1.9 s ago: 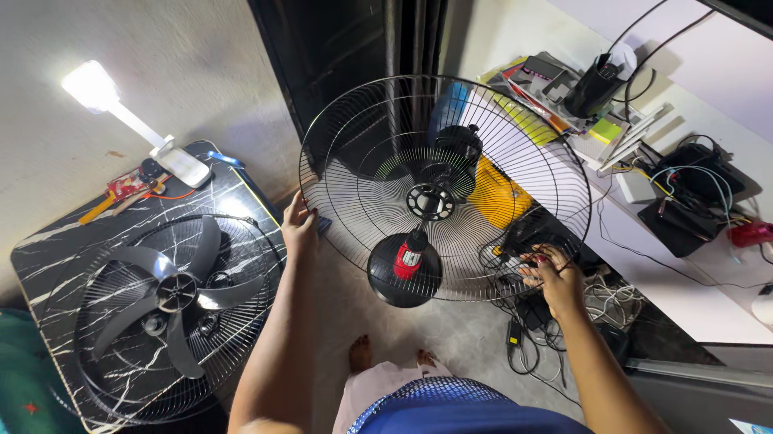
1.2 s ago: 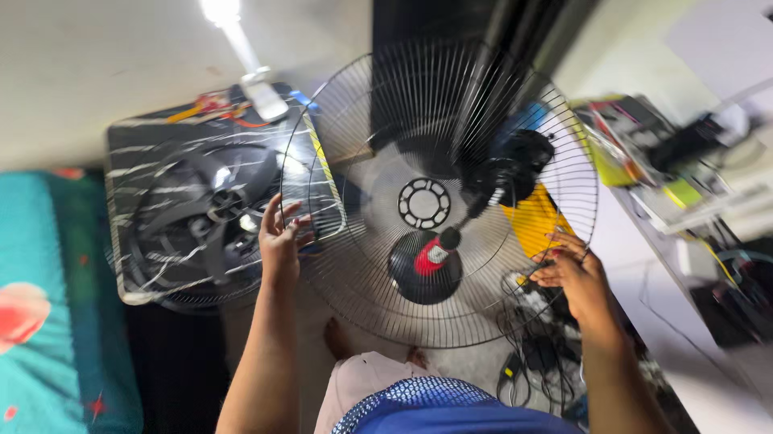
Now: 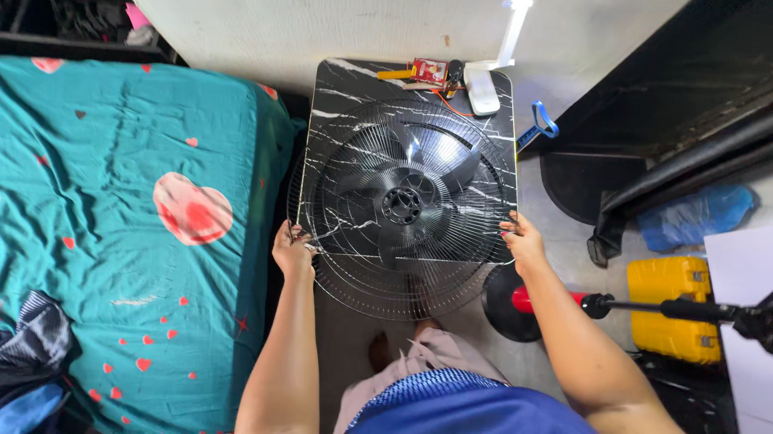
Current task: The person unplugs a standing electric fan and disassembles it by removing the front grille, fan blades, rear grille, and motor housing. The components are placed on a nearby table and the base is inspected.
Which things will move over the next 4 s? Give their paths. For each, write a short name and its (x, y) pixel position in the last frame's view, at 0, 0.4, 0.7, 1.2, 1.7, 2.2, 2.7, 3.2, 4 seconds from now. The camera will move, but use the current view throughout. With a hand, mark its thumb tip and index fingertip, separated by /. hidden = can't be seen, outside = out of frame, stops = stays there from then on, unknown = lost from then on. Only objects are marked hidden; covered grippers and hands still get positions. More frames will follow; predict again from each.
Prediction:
black wire rear fan grille: (402, 206) (402, 205) (399, 201) (399, 188) stops
left hand: (299, 241)/(289, 222) (306, 239)/(297, 222) (307, 238)/(296, 220) (312, 243)/(288, 240) (357, 305)/(346, 299) (480, 327)/(480, 321) (560, 349)/(559, 346) (535, 301)/(536, 299) (539, 322)/(538, 320)
right hand: (505, 238)/(511, 215) (497, 225)/(502, 207) (500, 219)/(508, 205) (507, 237)/(519, 228) (515, 428)/(518, 433) outside outside (699, 358)/(700, 346) (671, 302)/(686, 297)

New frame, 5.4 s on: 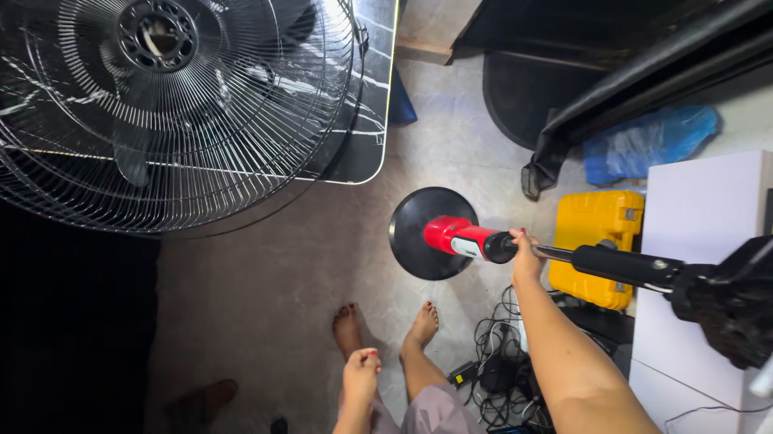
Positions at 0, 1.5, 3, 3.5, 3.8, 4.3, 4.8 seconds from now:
red fan stand with black base and motor: (465, 240) (429, 280) (386, 296) (404, 303) (411, 305) (402, 303) (428, 276)
left hand: (375, 354)/(377, 350) (299, 369)/(289, 376) (273, 402)/(271, 388) unknown
right hand: (520, 232)/(517, 240) (552, 212)/(548, 216) (447, 242)/(448, 241) (461, 244)/(464, 246) (463, 245)/(468, 249) (448, 262)/(471, 268) (403, 413)/(406, 383)

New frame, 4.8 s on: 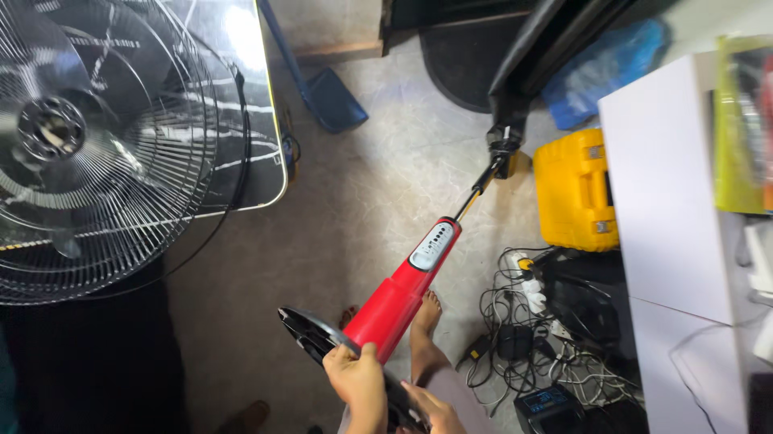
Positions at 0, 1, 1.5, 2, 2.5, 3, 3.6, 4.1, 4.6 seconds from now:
red fan stand with black base and motor: (418, 268) (462, 337) (586, 232) (704, 105) outside outside (642, 114) (599, 98) (639, 108)
black plastic locking nut: hidden (461, 341) (584, 232) (710, 77) outside outside (648, 74) (585, 62) (638, 70)
left hand: (371, 348)/(365, 355) (293, 295)/(290, 305) (368, 223)/(417, 206) outside (659, 95)/(719, 117) (701, 151)/(744, 176) (554, 160)/(591, 171) (538, 197)/(571, 196) (541, 185)/(570, 178)
right hand: (407, 421)/(406, 389) (584, 279)/(580, 269) outside outside outside outside outside outside outside

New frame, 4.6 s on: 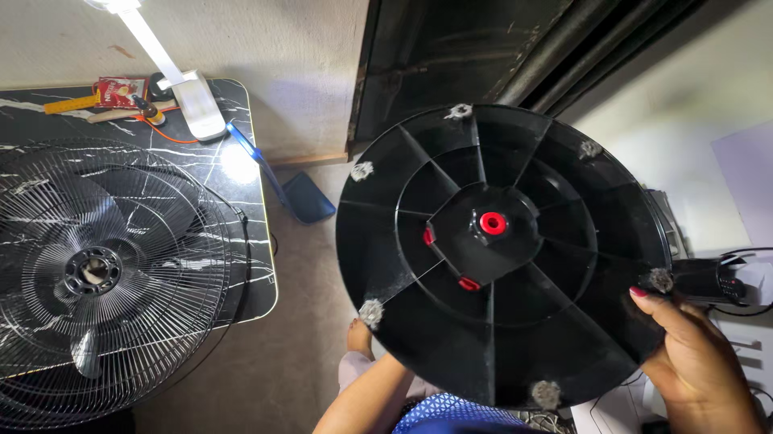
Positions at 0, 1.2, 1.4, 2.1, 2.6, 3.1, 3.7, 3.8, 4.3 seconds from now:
red fan stand with black base and motor: (495, 245) (372, 313) (375, 323) (377, 331) (339, 423) (350, 429) outside outside outside
black plastic locking nut: (492, 225) (377, 285) (371, 298) (373, 300) (401, 298) (410, 283) hidden hidden hidden
left hand: (448, 292)/(468, 283) (358, 363)/(369, 340) (365, 374)/(369, 353) (365, 381)/(345, 371) (373, 404)/(330, 379) (384, 423)/(342, 397) outside outside outside
right hand: (643, 295)/(631, 280) (420, 272)/(422, 243) (357, 312)/(378, 278) (370, 316)/(378, 287) (407, 236)/(409, 228) (427, 236)/(427, 257) (371, 246)/(375, 270) (342, 255)/(346, 279) (150, 323)/(158, 346)

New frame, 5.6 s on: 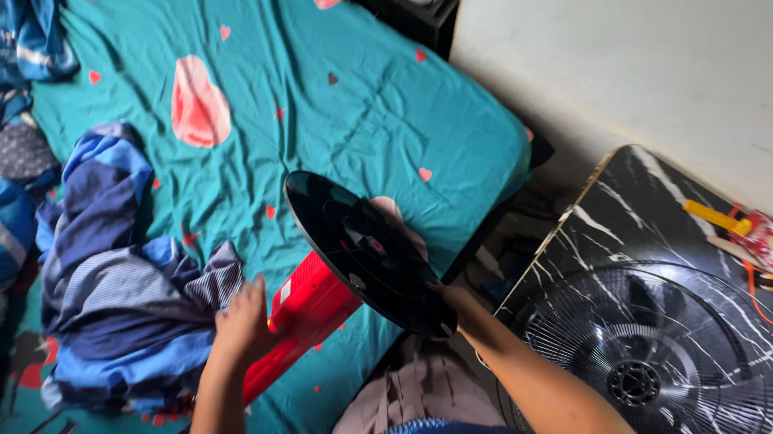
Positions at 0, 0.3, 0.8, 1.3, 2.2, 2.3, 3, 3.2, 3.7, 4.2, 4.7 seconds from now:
red fan stand with black base and motor: (280, 338) (271, 347) (252, 353) (241, 345) (243, 341) (244, 338) (258, 335) (260, 336) (275, 327) (286, 312) (290, 296)
black plastic locking nut: (374, 246) hidden hidden hidden (367, 240) (369, 238) (374, 235) (371, 236) (376, 236) (386, 234) (383, 223)
left hand: (284, 328)/(260, 271) (388, 212)/(358, 171) (320, 216)/(283, 196) (318, 213)/(285, 193) (321, 213)/(301, 193) (323, 214)/(302, 193) (327, 212)/(306, 189) (327, 213)/(306, 192) (328, 213)/(309, 191) (326, 208)/(307, 184) (327, 204)/(310, 180)
right hand: (428, 287)/(425, 293) (437, 288)/(433, 291) (354, 241)/(379, 244) (359, 240)/(373, 241) (365, 248)/(368, 239) (363, 251)/(363, 241) (365, 239)/(367, 234) (370, 233)/(374, 235) (383, 239)/(371, 225) (390, 250)/(375, 241) (374, 242)/(368, 226)

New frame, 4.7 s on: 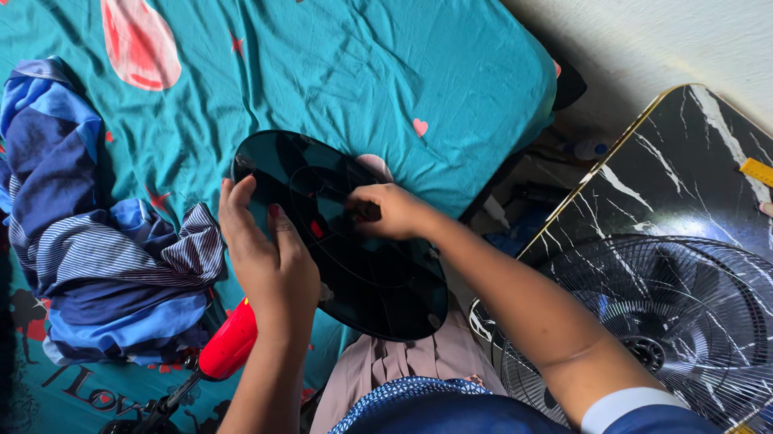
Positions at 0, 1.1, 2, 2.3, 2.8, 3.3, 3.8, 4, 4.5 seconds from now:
red fan stand with black base and motor: (233, 340) (224, 328) (211, 351) (220, 354) (227, 369) (238, 362) (243, 358) (243, 351) (253, 345)
black plastic locking nut: (365, 211) (362, 208) (515, 181) (591, 194) (605, 217) stops
left hand: (276, 213)/(249, 184) (279, 211)/(254, 182) (282, 216)/(258, 189) (287, 216)/(262, 190) (291, 221)/(264, 196) (356, 292)/(320, 222) (361, 289)/(329, 223) (363, 287)/(328, 223) (366, 273)/(346, 230)
right hand: (358, 231)/(351, 212) (356, 228)/(347, 207) (507, 188)/(522, 166) (580, 205)/(600, 186) (499, 224)/(510, 194) (364, 293)/(384, 286) (391, 273)/(394, 260) (392, 272)/(396, 254) (388, 274)/(386, 251)

